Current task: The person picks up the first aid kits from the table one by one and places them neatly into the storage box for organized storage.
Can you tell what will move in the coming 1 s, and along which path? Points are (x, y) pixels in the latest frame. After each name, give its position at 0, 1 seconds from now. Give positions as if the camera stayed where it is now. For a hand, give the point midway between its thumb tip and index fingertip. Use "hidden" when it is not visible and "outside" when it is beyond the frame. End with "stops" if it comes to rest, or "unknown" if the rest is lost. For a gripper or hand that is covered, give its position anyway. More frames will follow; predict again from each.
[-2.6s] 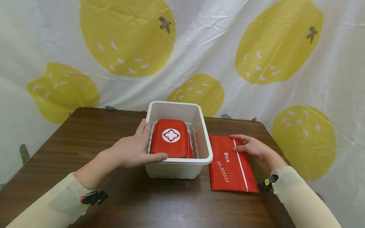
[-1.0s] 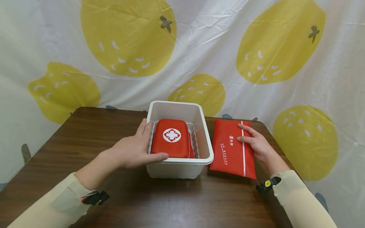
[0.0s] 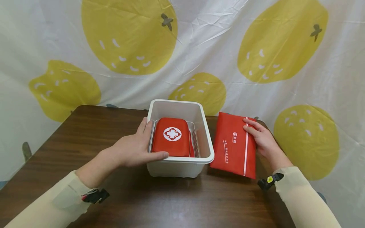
flat red first aid pouch with white stripe: (234, 144) (245, 118)
right hand: (242, 121) (261, 99)

